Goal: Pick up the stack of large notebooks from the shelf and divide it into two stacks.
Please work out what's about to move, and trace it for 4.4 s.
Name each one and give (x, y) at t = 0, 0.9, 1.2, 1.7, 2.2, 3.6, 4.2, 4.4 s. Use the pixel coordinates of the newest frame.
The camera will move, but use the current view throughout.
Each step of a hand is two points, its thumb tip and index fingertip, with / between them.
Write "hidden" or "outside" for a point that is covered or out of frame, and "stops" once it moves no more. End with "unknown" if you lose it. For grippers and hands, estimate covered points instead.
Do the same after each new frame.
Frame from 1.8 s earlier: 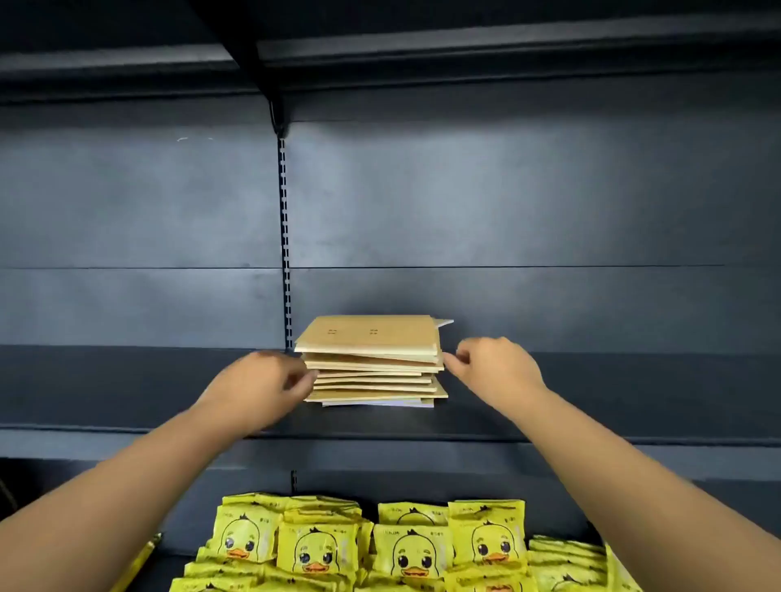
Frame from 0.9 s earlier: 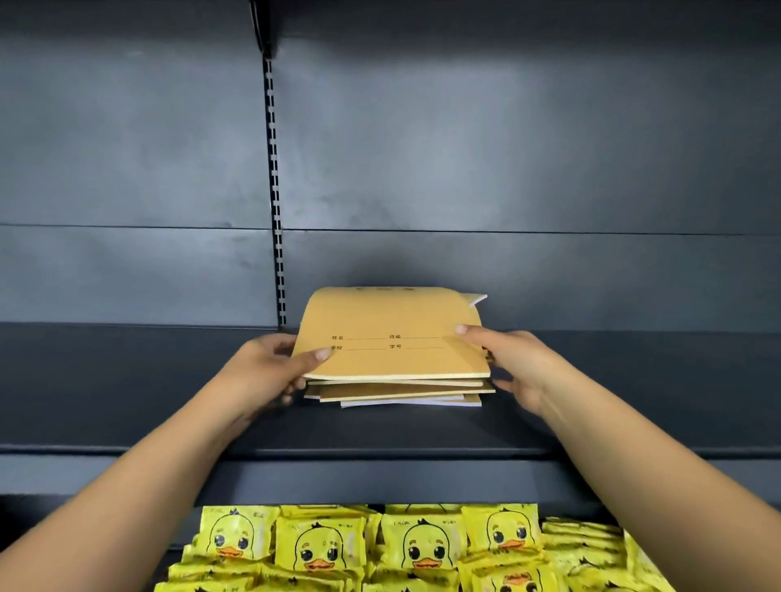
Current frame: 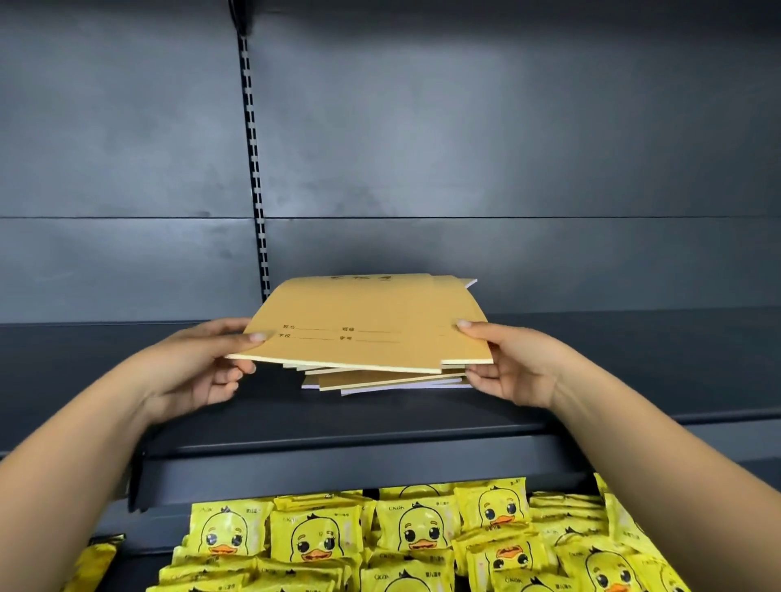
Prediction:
large tan notebook with green binding: (348, 321) (322, 355) (339, 344) (676, 420) outside outside outside (749, 341)
large tan notebook with green binding: (463, 320) (478, 361) (513, 329) outside outside outside outside outside
left hand: (272, 340)/(273, 332) (267, 342)/(276, 333) (274, 327)/(280, 323) (551, 403)/(540, 390) outside (751, 310)/(749, 314) (730, 315)/(732, 332) (710, 321)/(685, 338)
right hand: (448, 329)/(451, 336) (481, 348)/(476, 353) (554, 340)/(547, 316) outside outside outside outside outside

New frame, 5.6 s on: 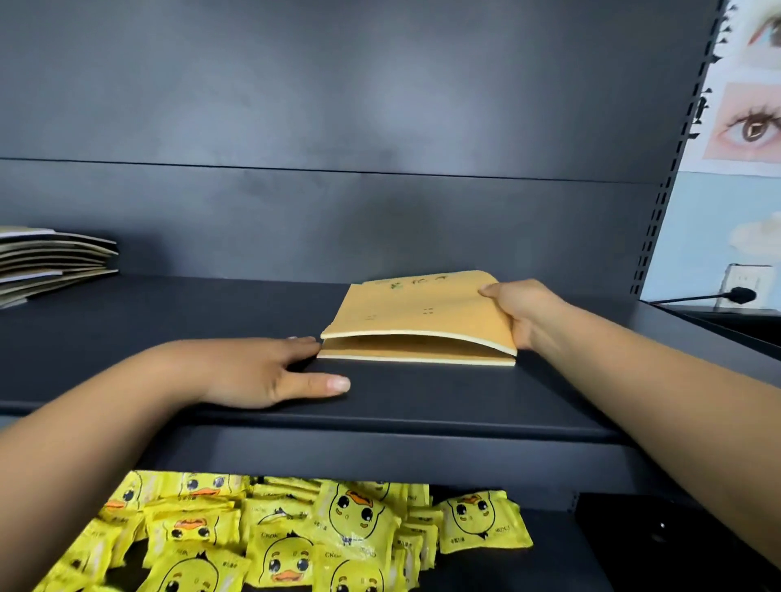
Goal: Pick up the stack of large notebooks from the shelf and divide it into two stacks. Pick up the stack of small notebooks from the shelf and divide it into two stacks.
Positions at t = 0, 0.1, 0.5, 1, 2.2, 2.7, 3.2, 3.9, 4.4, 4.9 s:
large tan notebook with green binding: (421, 309) (413, 306) (413, 315) (413, 312) (461, 300) stops
left hand: (341, 380)/(356, 349) (325, 416)/(334, 344) (312, 452)/(331, 342) (316, 455)/(328, 350) unknown
right hand: (478, 293)/(478, 297) (460, 290)/(467, 293) (464, 307)/(485, 321) (413, 349)/(425, 328) unknown

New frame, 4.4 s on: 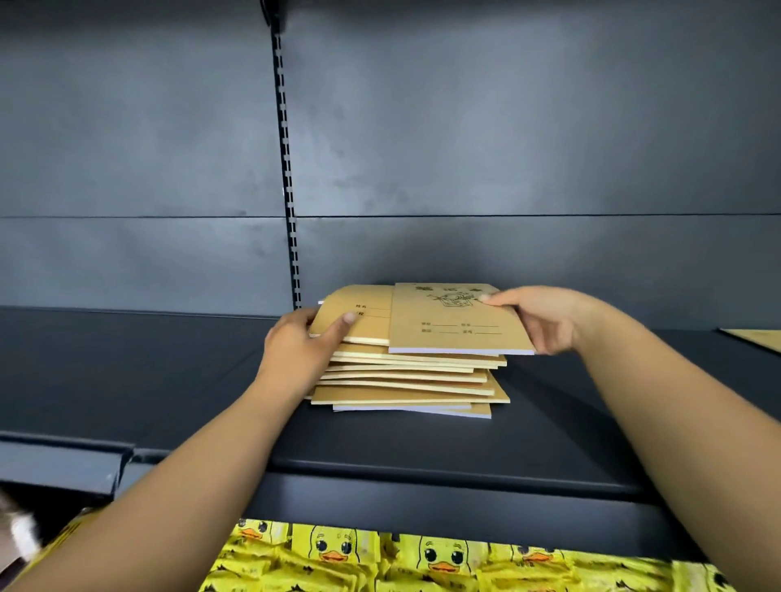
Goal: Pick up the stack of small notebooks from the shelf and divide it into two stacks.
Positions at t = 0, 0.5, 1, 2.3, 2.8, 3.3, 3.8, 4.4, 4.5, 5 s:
small tan notebook with cartoon: (454, 317) (498, 337) (509, 370) hidden hidden hidden outside outside outside outside
large tan notebook with green binding: (366, 314) (375, 323) (359, 355) outside hidden outside outside outside outside outside
left hand: (350, 306)/(325, 311) (314, 309)/(311, 332) (318, 342)/(314, 367) unknown
right hand: (477, 300)/(471, 313) (527, 323)/(516, 328) (535, 349)/(525, 353) unknown

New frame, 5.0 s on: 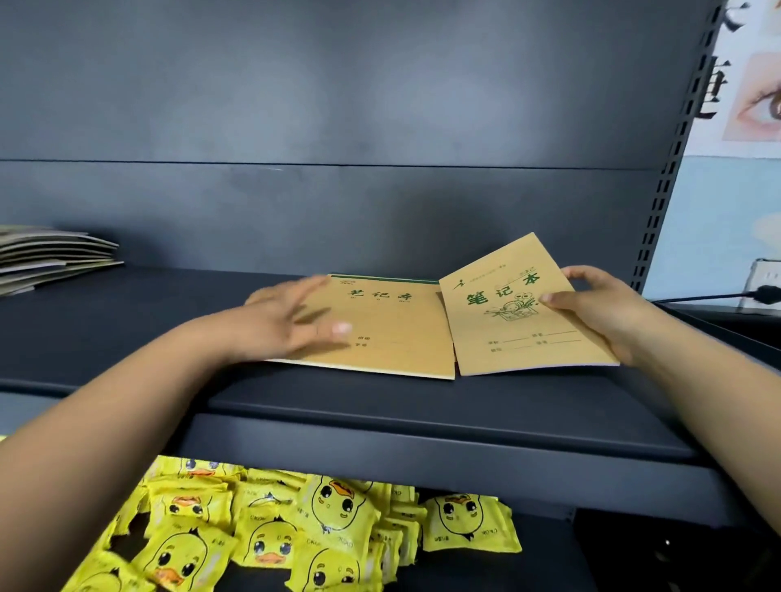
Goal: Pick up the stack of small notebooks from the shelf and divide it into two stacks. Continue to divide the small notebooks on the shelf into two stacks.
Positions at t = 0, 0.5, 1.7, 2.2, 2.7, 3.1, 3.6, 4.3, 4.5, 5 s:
small tan notebook with cartoon: (519, 310) (534, 314) (602, 315) (578, 313) (591, 301) stops
large tan notebook with green binding: (378, 325) (372, 311) outside stops
left hand: (356, 323)/(333, 282) (341, 343)/(357, 315) (738, 501)/(678, 414) (729, 494)/(673, 400) (486, 402)/(473, 398) outside outside outside outside outside
right hand: (538, 292)/(543, 276) (552, 306)/(554, 290) (645, 304)/(656, 302) (647, 335)/(633, 326) (632, 388)/(601, 360) outside outside outside outside outside

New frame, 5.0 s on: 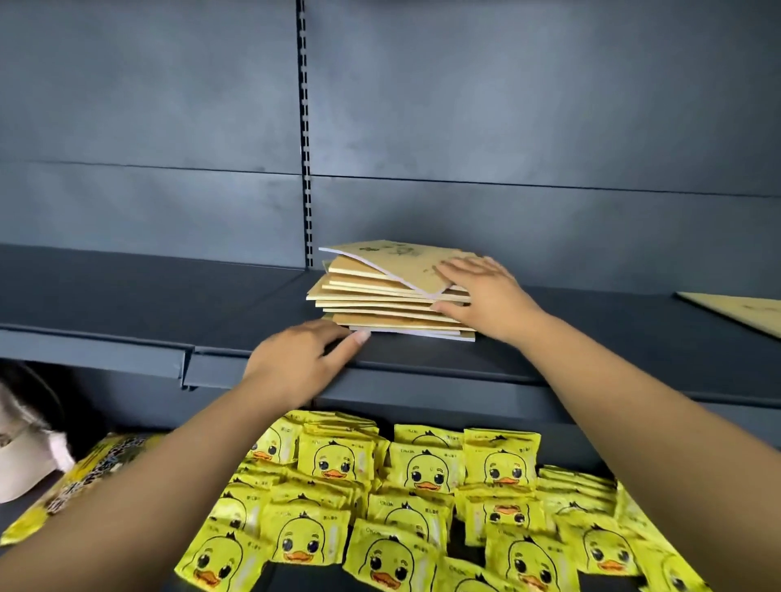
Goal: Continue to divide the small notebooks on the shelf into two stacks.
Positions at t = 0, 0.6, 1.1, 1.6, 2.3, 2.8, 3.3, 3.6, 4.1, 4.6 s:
small tan notebook with cartoon: (403, 262) (409, 328) (464, 283) (520, 287) (518, 291) (511, 296) (515, 304) (561, 305) outside outside
small tan notebook with cartoon: hidden (438, 263) (431, 259) (426, 257) (418, 271) (412, 282) (416, 312) (448, 307) outside outside
left hand: (366, 324)/(363, 328) (379, 312)/(379, 306) (417, 263)/(424, 265) (438, 291)/(420, 265) (397, 270)/(355, 294) (385, 280)/(379, 307) (392, 290)/(391, 296) (413, 277)/(415, 278) outside outside
right hand: (431, 298)/(430, 255) (400, 403)/(391, 370) (506, 277)/(491, 281) (550, 275)/(540, 281) (546, 284)/(539, 289) (542, 286)/(535, 292) (544, 291)/(536, 299) (598, 296)/(588, 305) outside outside

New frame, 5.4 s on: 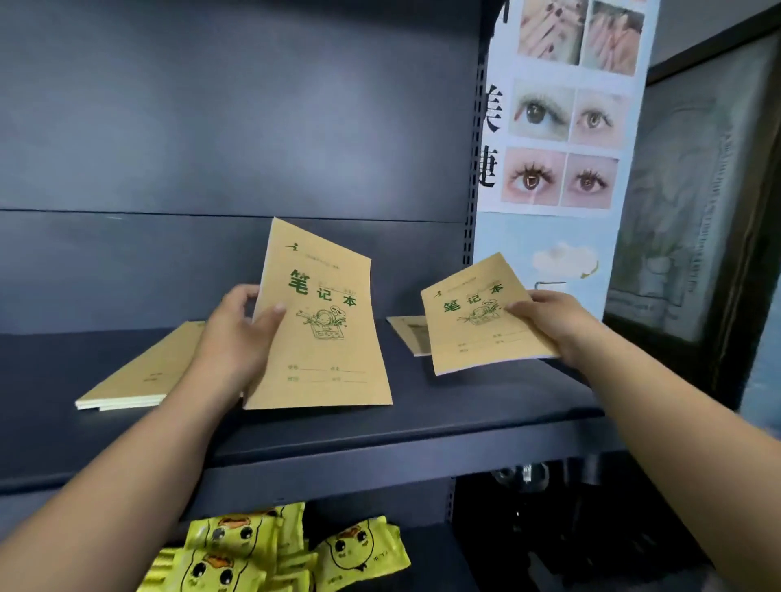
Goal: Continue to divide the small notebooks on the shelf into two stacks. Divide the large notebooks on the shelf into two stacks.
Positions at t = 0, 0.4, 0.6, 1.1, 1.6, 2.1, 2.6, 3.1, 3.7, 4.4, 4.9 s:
small tan notebook with cartoon: (484, 315) (448, 323) (443, 328) (434, 332) (457, 329) hidden hidden hidden hidden hidden hidden
small tan notebook with cartoon: (320, 320) (288, 321) (287, 325) (287, 324) (361, 299) (416, 328) (422, 330) (419, 324) (419, 324) hidden hidden
left hand: (282, 290)/(275, 284) (274, 299)/(268, 298) (276, 298)/(270, 295) (269, 298)/(263, 296) (343, 278)/(337, 278) (412, 314)/(389, 318) (459, 346)/(440, 329) (414, 361)/(410, 358) unknown
right hand: (505, 305)/(499, 300) (466, 319)/(476, 320) (462, 321)/(474, 329) (440, 353)/(445, 323) (477, 336)/(484, 341) (504, 370)/(492, 364) (502, 372)/(494, 375) (486, 356)/(503, 381) outside outside outside

